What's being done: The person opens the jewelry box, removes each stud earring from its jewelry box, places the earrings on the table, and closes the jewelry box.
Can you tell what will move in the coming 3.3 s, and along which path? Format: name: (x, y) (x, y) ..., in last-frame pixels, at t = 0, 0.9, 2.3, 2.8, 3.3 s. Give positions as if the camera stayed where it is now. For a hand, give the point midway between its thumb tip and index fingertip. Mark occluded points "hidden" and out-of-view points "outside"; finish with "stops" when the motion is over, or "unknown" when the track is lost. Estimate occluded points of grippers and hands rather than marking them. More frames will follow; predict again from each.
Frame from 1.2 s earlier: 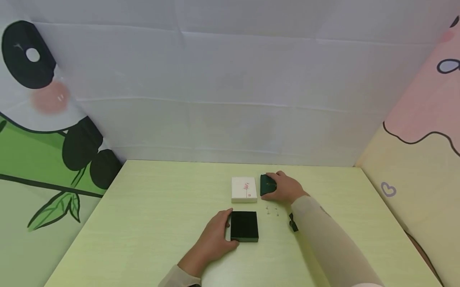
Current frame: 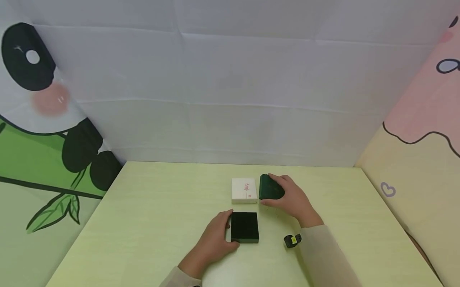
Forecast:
dark green jewelry box lid: (272, 187) (255, 214) (245, 224) stops
right hand: (258, 188) (241, 212) (233, 225) stops

